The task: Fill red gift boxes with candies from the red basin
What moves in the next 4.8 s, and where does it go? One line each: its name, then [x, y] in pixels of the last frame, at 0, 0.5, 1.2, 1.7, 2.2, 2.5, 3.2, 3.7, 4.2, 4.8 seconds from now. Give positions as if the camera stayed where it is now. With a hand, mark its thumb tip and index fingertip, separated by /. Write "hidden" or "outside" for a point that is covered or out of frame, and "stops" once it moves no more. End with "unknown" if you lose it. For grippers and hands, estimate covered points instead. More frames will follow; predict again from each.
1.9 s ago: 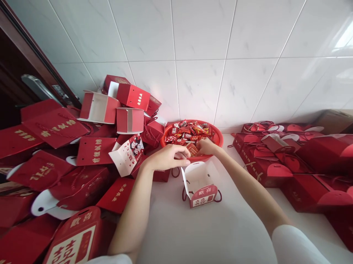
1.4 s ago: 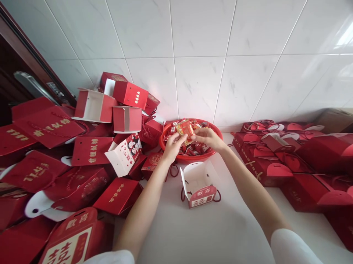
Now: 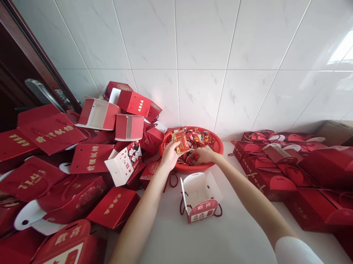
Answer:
red and gold snack packet: [181, 142] [181, 142] [182, 141] [181, 142] [181, 142] [181, 143] [186, 145] [172, 143] [171, 142] [190, 154]
handful of red wrapped candies: hidden hidden hidden hidden hidden [195, 147] [211, 146] [205, 165] [198, 202] [198, 202]
left hand: [181, 142]/[181, 139] [181, 142]/[181, 139] [184, 142]/[182, 138] [181, 142]/[181, 138] [181, 141]/[182, 139] [181, 141]/[181, 138] [189, 142]/[190, 139] [173, 137]/[176, 140] [171, 137]/[175, 139] [191, 154]/[195, 153]
right hand: [196, 163]/[193, 159] [187, 154]/[196, 152] [192, 148]/[195, 143] [192, 148]/[197, 146] [194, 165]/[188, 162] [192, 153]/[193, 151] [205, 140]/[207, 142] [195, 169]/[196, 168] [196, 185]/[189, 181] [198, 157]/[201, 153]

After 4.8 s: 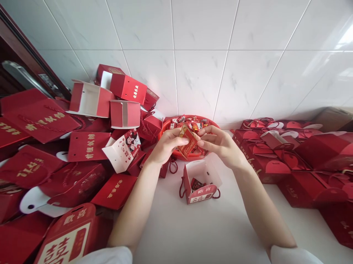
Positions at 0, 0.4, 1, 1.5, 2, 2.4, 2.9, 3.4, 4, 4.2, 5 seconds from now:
red and gold snack packet: [188, 141] [186, 137] [200, 151] [209, 154] [195, 183] [193, 186] [196, 178] [196, 178] hidden hidden hidden
left hand: [189, 140]/[194, 139] [188, 134]/[192, 131] [201, 142]/[192, 152] [192, 160]/[184, 167] [178, 179]/[191, 171] [180, 179]/[192, 176] unknown
right hand: [197, 142]/[199, 139] [201, 153]/[200, 144] [198, 148]/[197, 146] [209, 150]/[211, 153] [201, 168]/[194, 171] [195, 184]/[198, 193] unknown

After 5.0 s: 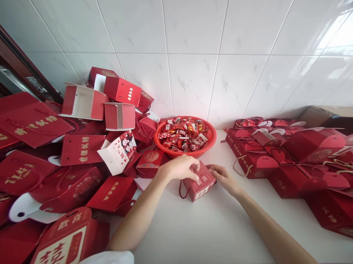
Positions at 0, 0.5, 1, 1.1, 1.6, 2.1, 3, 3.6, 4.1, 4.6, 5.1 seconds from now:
red gift box with cream label: [199, 183] [200, 182] [201, 182] [201, 183] [207, 172] [227, 171] outside hidden hidden hidden hidden
left hand: [199, 180]/[195, 174] [199, 179]/[198, 173] [190, 177]/[201, 166] [195, 171]/[202, 159] [217, 160]/[216, 144] [225, 172]/[229, 153] [209, 159]/[211, 149] [205, 158]/[209, 148] [180, 138]/[182, 131] [145, 123]/[143, 114] [150, 126]/[145, 121]
right hand: [207, 168]/[205, 171] [208, 171]/[208, 173] [205, 177]/[203, 181] [206, 175]/[203, 177] [207, 165]/[206, 159] [234, 153]/[228, 155] outside unknown

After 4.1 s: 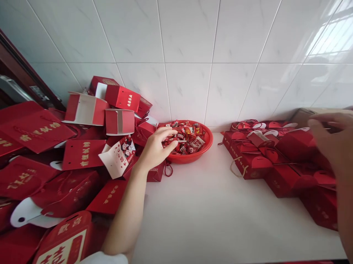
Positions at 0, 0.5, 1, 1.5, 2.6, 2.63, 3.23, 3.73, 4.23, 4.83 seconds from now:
red gift box with gold emblem: [143, 132] [143, 132] [146, 128] [172, 130] [193, 183] [194, 182] [192, 186] [184, 183] stops
left hand: [177, 140]/[179, 134] [144, 128]/[142, 119] [149, 131]/[144, 125] [157, 130]/[154, 128] [187, 172]/[193, 167] [188, 176]/[192, 168] [184, 193]/[185, 176] [175, 182]/[178, 169] [178, 156]/[180, 149] [175, 149]/[178, 142]

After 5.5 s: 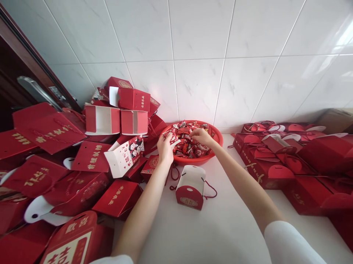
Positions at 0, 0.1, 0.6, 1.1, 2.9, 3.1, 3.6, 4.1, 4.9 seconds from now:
handful of red wrapped candies: hidden hidden hidden hidden hidden hidden [196, 134] [194, 142] [195, 151]
left hand: [173, 131]/[171, 133] [171, 132]/[169, 133] [165, 134]/[165, 135] [164, 135]/[164, 135] [168, 135]/[166, 135] stops
right hand: [192, 137]/[188, 137] [191, 139]/[185, 138] [184, 143]/[185, 139] [178, 141]/[179, 137] [190, 147]/[191, 143] [189, 147]/[190, 144] [195, 139]/[194, 140] [186, 145]/[189, 144] unknown

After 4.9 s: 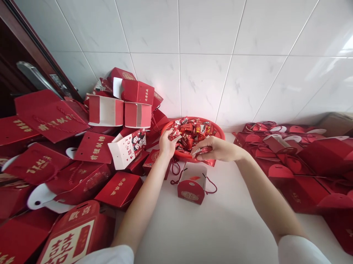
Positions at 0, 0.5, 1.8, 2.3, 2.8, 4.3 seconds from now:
red and white snack packet: [174, 134] [176, 134] [179, 166] [189, 150] [195, 153] [194, 184]
handful of red wrapped candies: [198, 147] [201, 157] [196, 175] hidden hidden hidden
left hand: [173, 129]/[170, 130] [175, 129]/[172, 128] [183, 182]/[178, 172] [192, 157]/[198, 139] [199, 163]/[200, 129] unknown

